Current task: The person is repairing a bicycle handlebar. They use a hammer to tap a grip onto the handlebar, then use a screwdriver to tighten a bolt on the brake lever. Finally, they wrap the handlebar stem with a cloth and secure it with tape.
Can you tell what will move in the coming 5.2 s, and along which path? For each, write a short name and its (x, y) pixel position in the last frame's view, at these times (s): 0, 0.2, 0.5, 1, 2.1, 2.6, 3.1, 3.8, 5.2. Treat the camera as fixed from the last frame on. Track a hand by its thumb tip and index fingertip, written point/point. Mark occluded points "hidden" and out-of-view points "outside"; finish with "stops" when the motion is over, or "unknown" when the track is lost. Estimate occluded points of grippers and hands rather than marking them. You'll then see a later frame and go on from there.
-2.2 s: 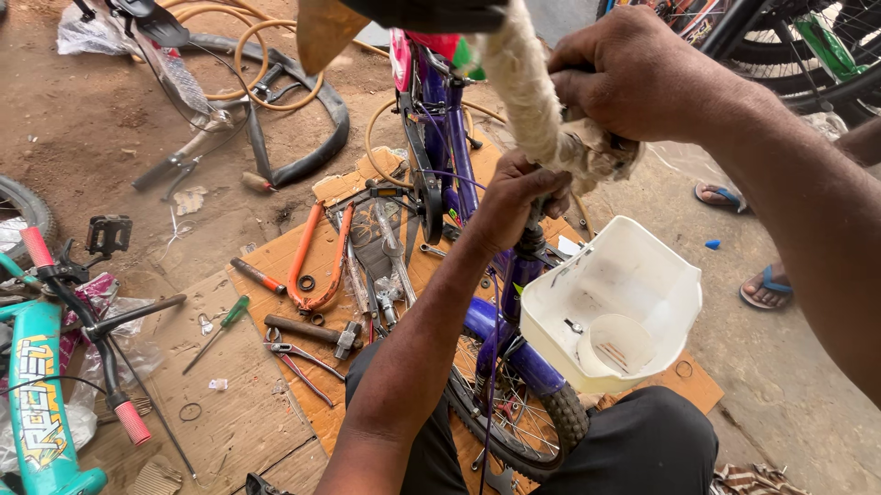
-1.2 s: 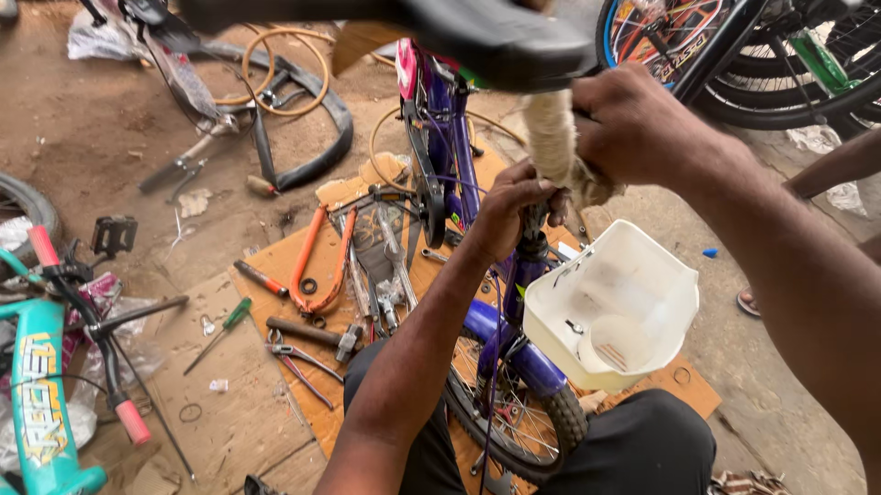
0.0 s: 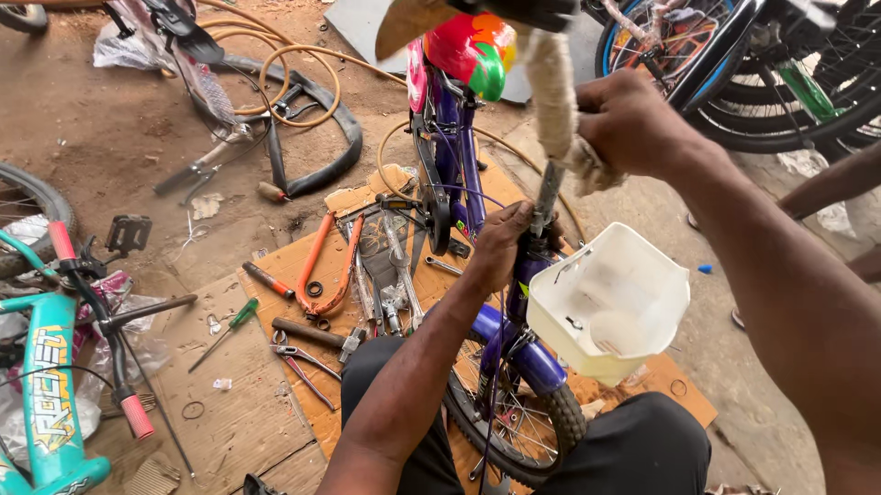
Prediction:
paper-wrapped handlebar with metal stem: (555, 110) (547, 118) (560, 107) (552, 118) (596, 118) (566, 119) (567, 121) (632, 84) (691, 473)
left hand: (526, 204)/(549, 219) (529, 201)/(555, 216) (535, 199)/(562, 217) (526, 218)/(549, 217) (527, 223)/(546, 223) (551, 250)/(552, 238) (554, 245)/(550, 230) (567, 219)/(563, 203) (668, 329)/(689, 328)
right hand: (568, 126)/(560, 121) (563, 121)/(555, 108) (569, 110)/(560, 93) (567, 108)/(561, 96) (569, 118)/(578, 109) (577, 128)/(579, 125) (570, 126)/(571, 116) (607, 104)/(595, 91) (731, 460)/(738, 450)

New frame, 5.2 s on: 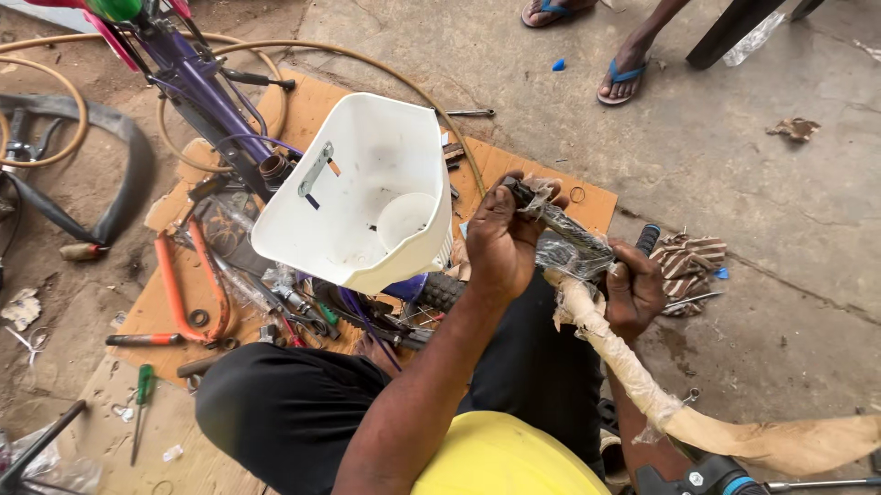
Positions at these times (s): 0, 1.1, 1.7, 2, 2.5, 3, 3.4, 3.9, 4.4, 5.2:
paper-wrapped handlebar with metal stem: (584, 305) (564, 305) (560, 301) (559, 300) (564, 298) (563, 299) (561, 296) stops
left hand: (499, 190)/(519, 174) (466, 206)/(476, 199) (468, 193)/(489, 181) (466, 189)/(492, 171) (462, 184)/(490, 170) (464, 190)/(484, 182) (460, 191)/(484, 178) (462, 195)/(478, 189) (455, 199)/(471, 180) (456, 197)/(468, 186)
right hand: (617, 265)/(619, 252) (598, 261)/(601, 246) (595, 258)/(599, 241) (595, 257)/(598, 240) (603, 253)/(598, 249) (599, 260)/(608, 249) (592, 260)/(602, 250) (609, 255)/(599, 253) (596, 259)/(600, 249) (596, 252)/(591, 254)

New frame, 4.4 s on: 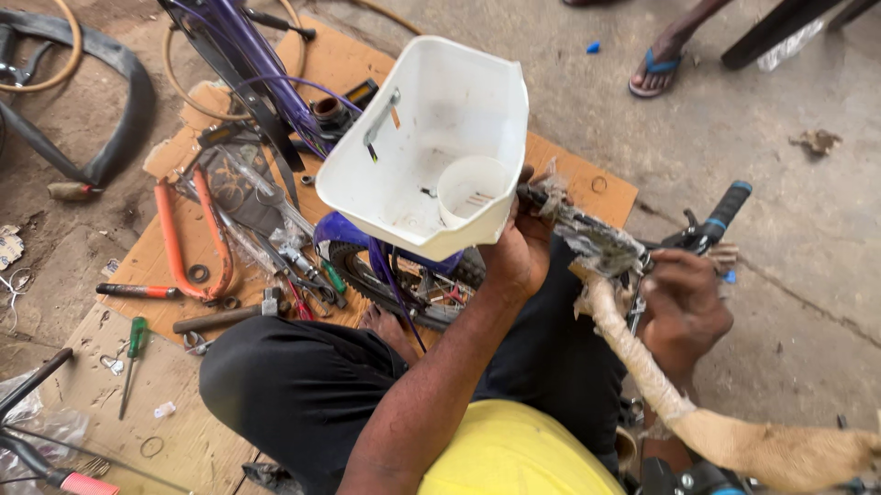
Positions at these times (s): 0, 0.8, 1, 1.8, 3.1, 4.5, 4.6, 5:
left hand: (506, 188)/(525, 170) (506, 186)/(520, 176) (505, 188)/(521, 175) (502, 190)/(517, 179) (496, 183)/(520, 179) (520, 181)/(524, 165) stops
right hand: (652, 271)/(657, 261) (651, 263)/(644, 264) (655, 267)/(648, 261) (649, 265)/(643, 258) (636, 245)/(628, 232) (636, 248)/(645, 229) (637, 247)/(647, 228) (646, 251)/(647, 231)

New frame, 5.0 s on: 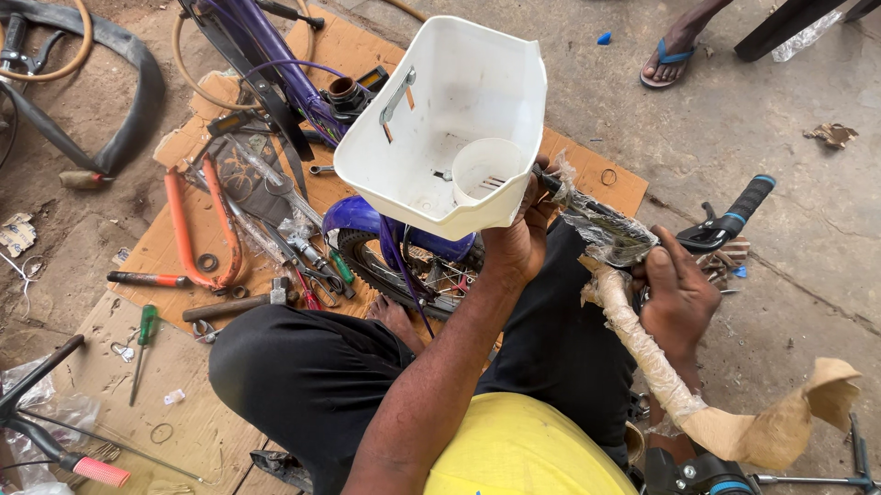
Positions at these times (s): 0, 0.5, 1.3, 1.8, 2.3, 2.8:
right hand: (657, 253)/(658, 231) (658, 261)/(663, 247) (657, 258)/(666, 244) (655, 259)/(665, 248) (655, 263)/(666, 251) (677, 244)/(665, 248)

